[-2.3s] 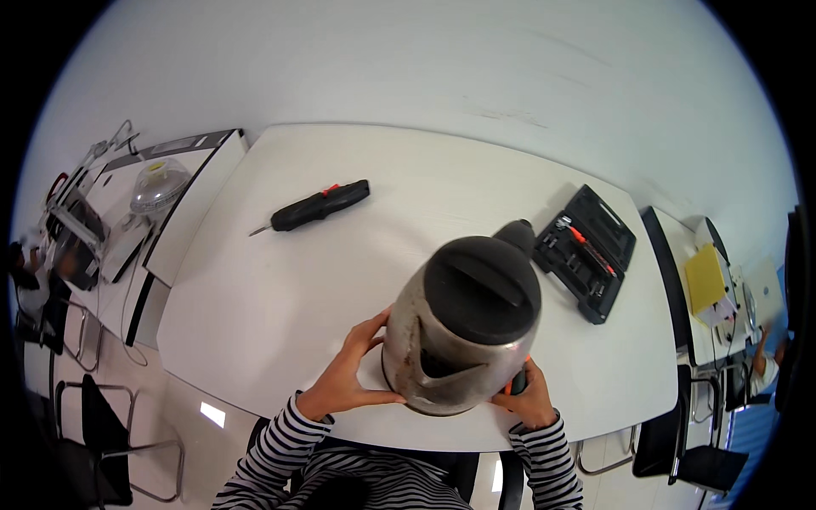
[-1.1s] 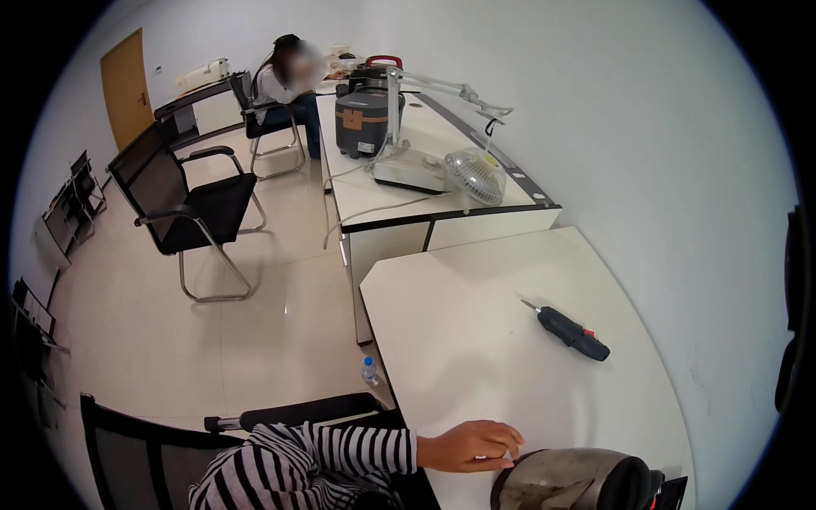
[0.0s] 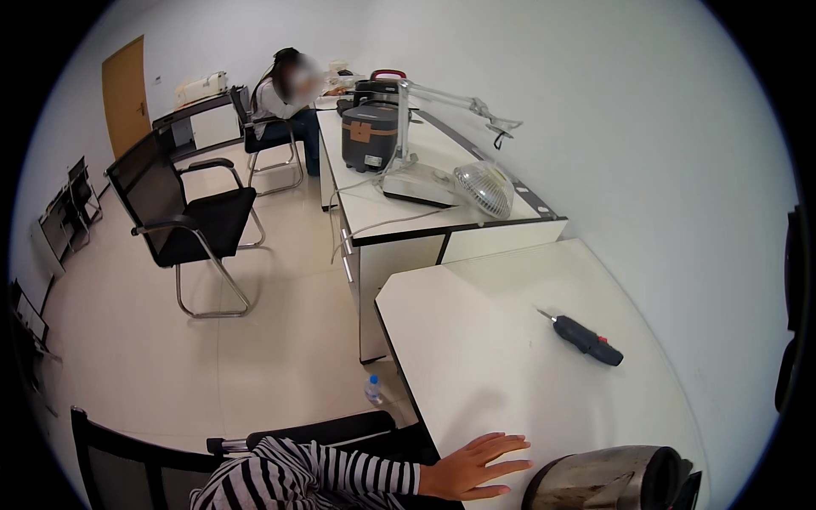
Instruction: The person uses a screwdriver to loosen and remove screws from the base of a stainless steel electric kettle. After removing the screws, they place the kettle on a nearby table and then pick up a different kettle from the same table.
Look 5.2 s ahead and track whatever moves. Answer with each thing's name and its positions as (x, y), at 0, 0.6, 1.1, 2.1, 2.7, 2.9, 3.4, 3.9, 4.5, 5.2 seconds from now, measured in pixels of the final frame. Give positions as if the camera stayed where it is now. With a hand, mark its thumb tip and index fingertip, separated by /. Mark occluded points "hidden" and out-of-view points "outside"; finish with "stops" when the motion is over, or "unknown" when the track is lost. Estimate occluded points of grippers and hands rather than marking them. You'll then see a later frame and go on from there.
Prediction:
stainless steel electric kettle with black lid: (609, 482) (609, 482) (609, 482) (585, 491) (616, 445) (655, 299) (571, 175) (542, 184) (533, 182) (530, 181)
orange and black screwdriver: hidden outside outside (451, 456) (366, 374) (304, 359) (302, 390) (311, 385) (322, 378) (271, 388)
left hand: (508, 490)/(529, 463) (500, 492)/(523, 449) outside (455, 507)/(454, 492) (385, 410)/(376, 411) (322, 386)/(313, 389) (295, 409)/(288, 417) (302, 388)/(293, 398) (307, 391)/(298, 404) (277, 414)/(270, 412)
right hand: outside outside outside (645, 490)/(667, 466) (679, 470)/(680, 468) (719, 323)/(716, 331) (591, 176)/(596, 182) (553, 180)/(560, 188) (537, 186)/(554, 184) outside

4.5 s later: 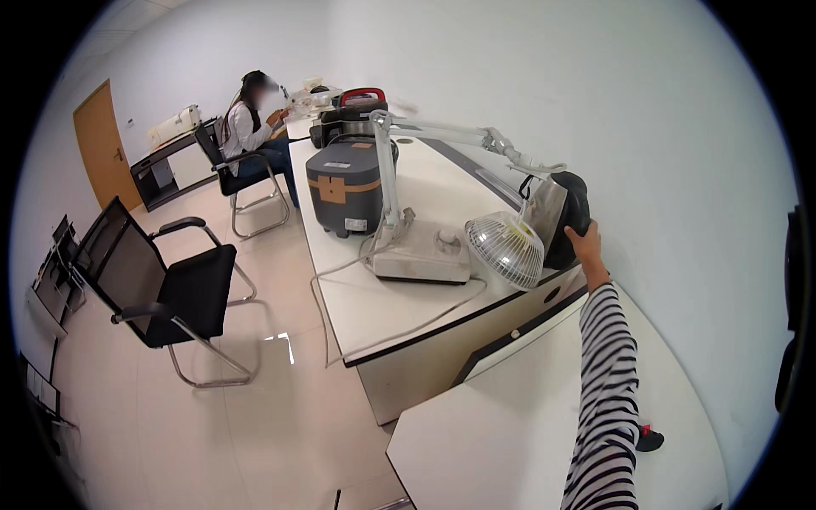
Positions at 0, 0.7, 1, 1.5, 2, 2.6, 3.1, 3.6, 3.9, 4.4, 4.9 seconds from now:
orange and black screwdriver: (338, 500) (286, 492) (293, 476) (280, 483) (268, 490) outside outside outside outside outside (483, 498)
left hand: outside outside (300, 503)/(294, 501) (276, 506)/(271, 501) outside/(259, 508) outside outside outside outside outside outside

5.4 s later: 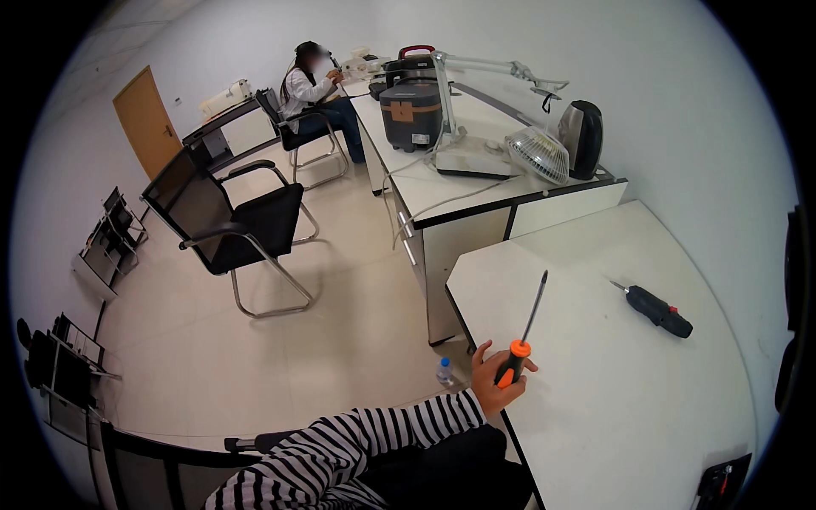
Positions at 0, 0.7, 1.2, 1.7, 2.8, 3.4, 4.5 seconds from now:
orange and black screwdriver: (523, 342) (569, 215) (402, 160) (294, 318) (627, 354) (597, 278) (553, 413)
left hand: (519, 382)/(520, 373) (575, 281)/(568, 278) (443, 215)/(441, 223) (353, 368)/(360, 378) (501, 343)/(499, 314) (392, 94)/(381, 86) (383, 81)/(381, 72)
right hand: outside outside outside outside/(615, 508) (597, 350)/(576, 352) (571, 305)/(566, 314) (533, 411)/(527, 417)

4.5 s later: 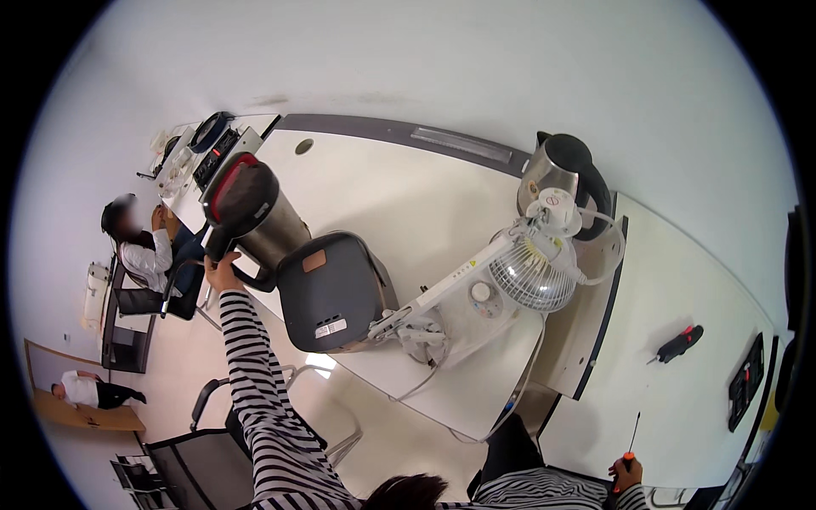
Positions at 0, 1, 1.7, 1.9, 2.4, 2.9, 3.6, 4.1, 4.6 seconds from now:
orange and black screwdriver: (630, 453) (669, 425) (695, 461) (717, 451) (735, 463) (733, 441) (736, 435) (692, 503) (634, 508)
steel soy milk maker kettle with red and black top handle: (255, 219) (588, 350) (718, 395) (721, 406) (720, 442) (711, 417) (714, 399) (715, 391) (715, 391)
left hand: (234, 256)/(218, 244) outside/(291, 410) (699, 438)/(720, 400) (699, 452)/(716, 421) (700, 486)/(709, 467) (696, 459)/(704, 439) (699, 460)/(707, 439) (642, 481)/(648, 466) outside/(507, 493)
right hand: (619, 460)/(617, 464) (675, 439)/(652, 401) (699, 461)/(691, 441) (716, 456)/(713, 434) (730, 473)/(734, 446) (730, 448)/(730, 426) (736, 439)/(733, 422) (681, 509)/(681, 505) outside

